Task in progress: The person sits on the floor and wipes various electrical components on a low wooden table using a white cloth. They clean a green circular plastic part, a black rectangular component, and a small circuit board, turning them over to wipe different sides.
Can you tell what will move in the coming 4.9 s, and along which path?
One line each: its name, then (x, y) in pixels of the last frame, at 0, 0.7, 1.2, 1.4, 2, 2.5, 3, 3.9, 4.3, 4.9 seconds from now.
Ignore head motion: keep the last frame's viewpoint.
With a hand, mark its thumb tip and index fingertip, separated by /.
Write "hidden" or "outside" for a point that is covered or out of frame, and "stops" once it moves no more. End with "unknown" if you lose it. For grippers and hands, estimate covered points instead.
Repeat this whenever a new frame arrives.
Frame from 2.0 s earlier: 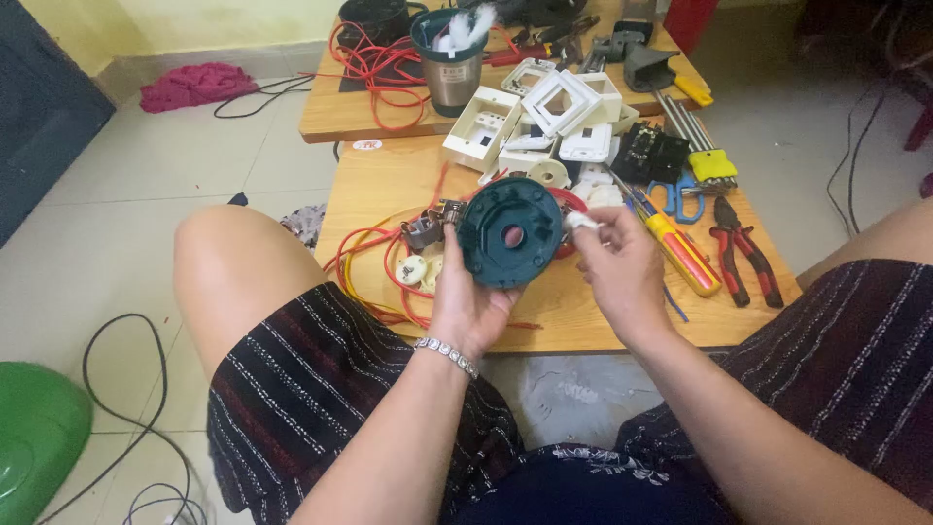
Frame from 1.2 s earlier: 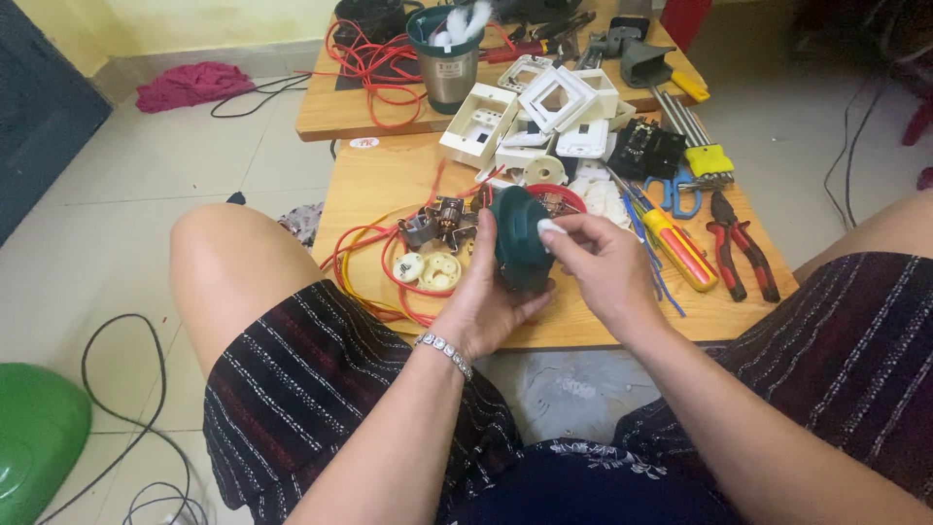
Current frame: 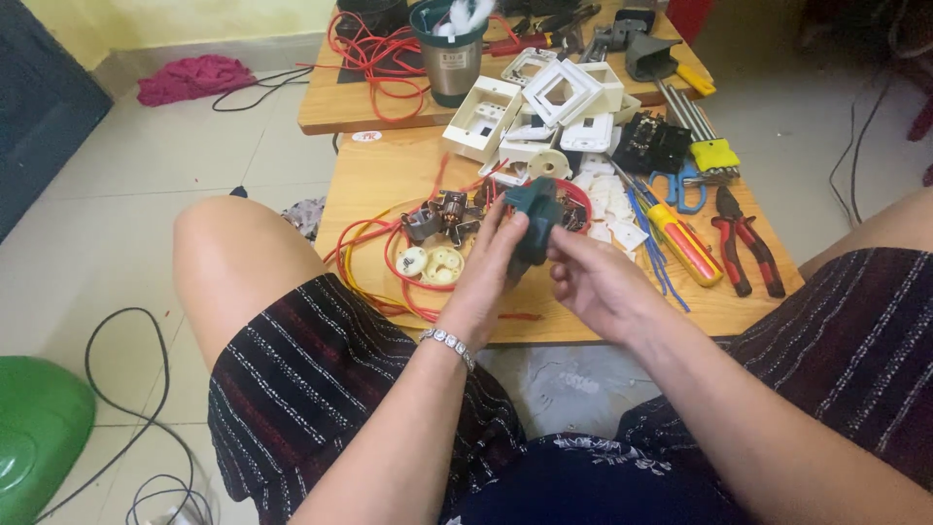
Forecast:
green circular plastic part: (534, 219) (560, 205) (545, 218) (550, 205) (534, 218) (532, 216) (544, 207) (557, 206) (531, 232) (562, 203)
small white cloth: (565, 236) (582, 223) (561, 236) (572, 220) (559, 242) hidden hidden hidden (554, 251) (582, 218)
left hand: (526, 210)/(502, 192) (543, 249)/(525, 201) (529, 247)/(520, 221) (531, 259)/(522, 229) (549, 242)/(536, 239) (551, 254)/(532, 217) (551, 256)/(523, 194) (531, 266)/(536, 237) (529, 239)/(510, 216) (548, 240)/(532, 213)
right hand: (558, 231)/(549, 236) (588, 200)/(578, 223) (566, 221)/(559, 231) (582, 204)/(574, 223) (571, 208)/(558, 231) (549, 239)/(536, 228) (581, 196)/(563, 224) (566, 213)/(566, 221) (540, 272)/(546, 243) (584, 197)/(578, 212)

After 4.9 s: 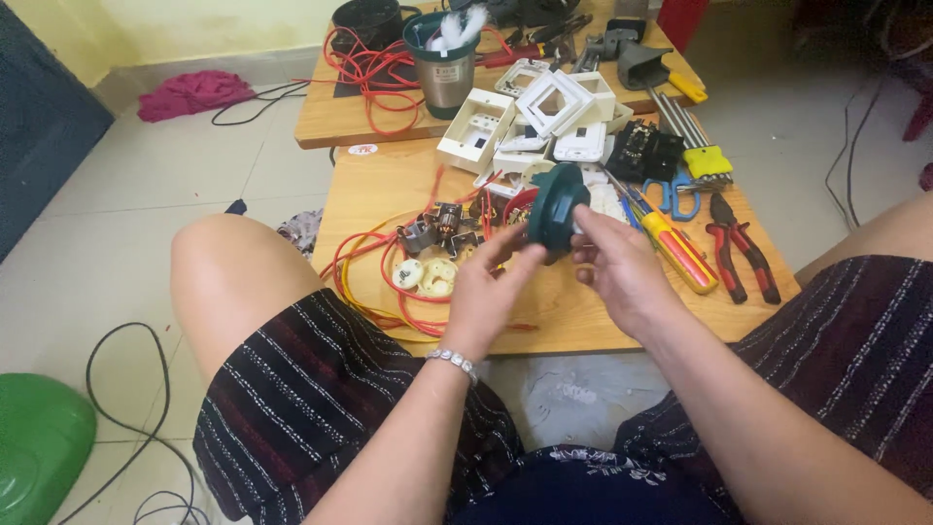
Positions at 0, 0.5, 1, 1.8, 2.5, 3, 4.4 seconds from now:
green circular plastic part: (557, 211) (543, 226) (524, 249) (518, 249) (521, 231) (529, 243) (546, 259)
small white cloth: (577, 226) (562, 245) (547, 262) (547, 250) (547, 239) (553, 243) (549, 229)
left hand: (544, 248)/(528, 222) (548, 263)/(520, 227) (518, 241)/(510, 229) (515, 230)/(506, 225) (546, 269)/(530, 246) (542, 273)/(531, 259) (539, 254)/(540, 259)
right hand: (579, 205)/(573, 220) (562, 226)/(555, 240) (530, 288)/(543, 254) (530, 265)/(537, 257) (557, 246)/(542, 237) (555, 248)/(552, 239) (558, 242)/(554, 225)

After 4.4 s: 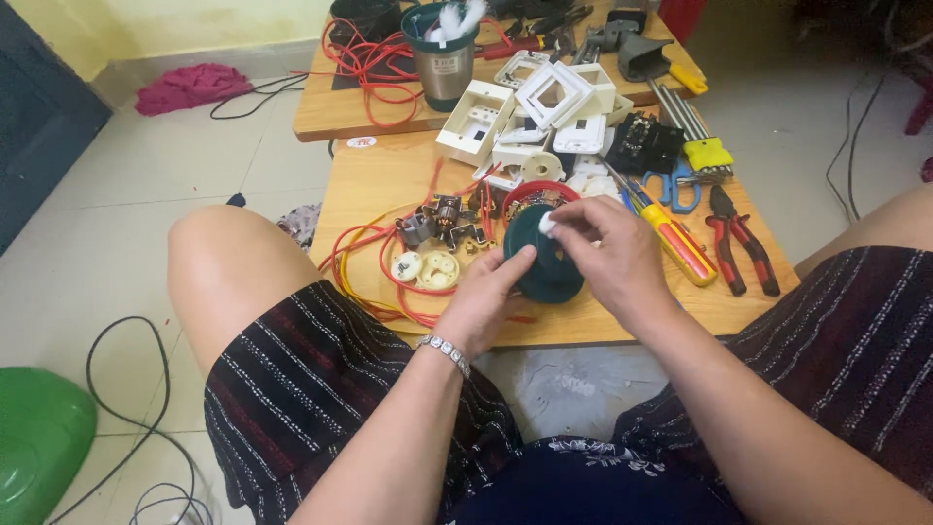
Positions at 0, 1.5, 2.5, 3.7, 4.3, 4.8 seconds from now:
green circular plastic part: (544, 254) (536, 251) (526, 246) (515, 237) (518, 239) (514, 232)
small white cloth: (547, 223) (555, 225) (521, 245) (514, 248) (519, 245) (532, 237)
left hand: (536, 248)/(538, 253) (518, 242)/(528, 251) (507, 234)/(520, 246) (493, 230)/(502, 234) (496, 231)/(510, 235) (485, 222)/(499, 223)
right hand: (555, 236)/(552, 219) (561, 237)/(559, 225) (534, 252)/(522, 241) (524, 253)/(515, 248) (531, 252)/(520, 243) (542, 244)/(534, 235)

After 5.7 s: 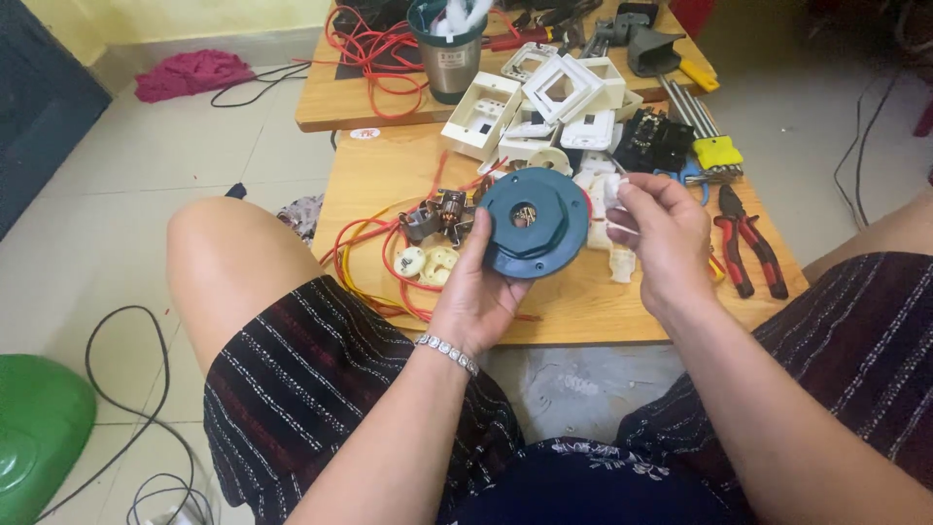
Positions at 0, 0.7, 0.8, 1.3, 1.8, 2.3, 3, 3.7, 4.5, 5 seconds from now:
green circular plastic part: (531, 222) (533, 227) (528, 226) (508, 217) (502, 215) (523, 219) (514, 232) (552, 266) (520, 233) (559, 257)
small white cloth: (614, 190) (573, 204) (570, 204) (553, 223) (549, 224) (521, 243) (556, 223) (550, 215) (510, 250) (576, 201)
left hand: (479, 201)/(508, 219) (509, 218)/(513, 226) (507, 215)/(506, 225) (497, 207)/(494, 216) (496, 203)/(490, 213) (499, 205)/(531, 230) (463, 184)/(494, 210) (511, 213)/(540, 246) (464, 197)/(519, 211) (534, 208)/(542, 225)
right hand: (621, 188)/(625, 180) (583, 200)/(580, 187) (573, 217)/(568, 195) (556, 230)/(558, 209) (546, 235)/(551, 220) (518, 250)/(510, 235) (557, 230)/(556, 222) (555, 220)/(559, 211) (507, 258)/(502, 242) (576, 204)/(577, 201)

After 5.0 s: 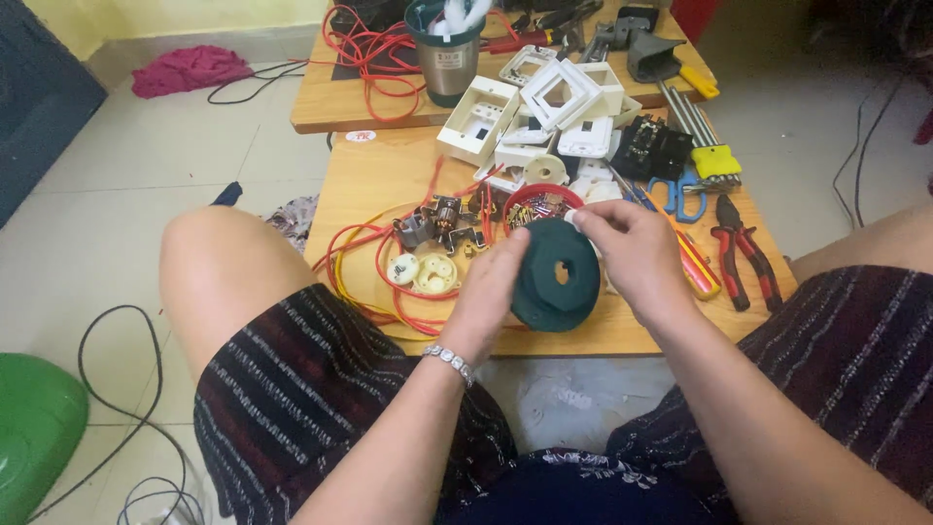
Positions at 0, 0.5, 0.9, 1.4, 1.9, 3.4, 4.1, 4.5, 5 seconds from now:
green circular plastic part: (554, 274) (445, 222) (385, 179) (370, 196) (376, 198) (389, 187) stops
small white cloth: (571, 217) (604, 218) (645, 221) (698, 219) hidden hidden (559, 259) (551, 256) (533, 268)
black rectangular component: (672, 153) (672, 153) (672, 153) (672, 153) (680, 188) (473, 280) (479, 278) (499, 288) (508, 291)
left hand: (528, 229)/(537, 241) (418, 214)/(428, 218) (424, 200)/(391, 189) (423, 215)/(406, 197) (427, 228)/(415, 200) (498, 272)/(484, 256) (494, 250)/(499, 247) (554, 317)/(528, 265) (535, 311)/(519, 277)
right hand: (572, 221)/(572, 217) (611, 216)/(611, 212) (650, 218)/(648, 199) (675, 208)/(706, 185) (707, 195)/(733, 218) (542, 258)/(545, 258) (553, 262)/(559, 240) (554, 269)/(555, 243) (537, 273)/(540, 260)

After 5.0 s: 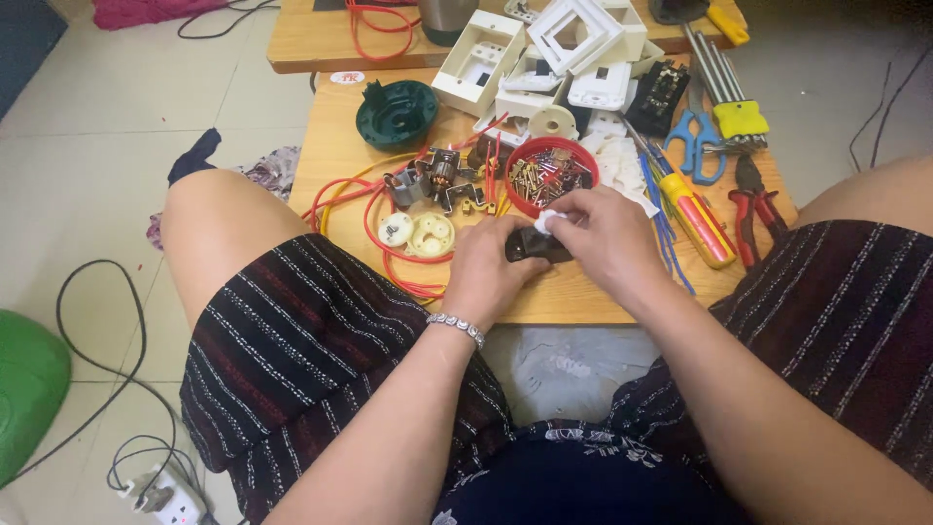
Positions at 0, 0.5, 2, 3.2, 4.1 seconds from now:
small white cloth: (547, 222) (558, 229) (536, 239) (532, 242) (559, 226)
right hand: (551, 227)/(555, 212) (573, 236)/(569, 227) (542, 244)/(549, 242) (542, 242)/(550, 246) (562, 237)/(561, 220)

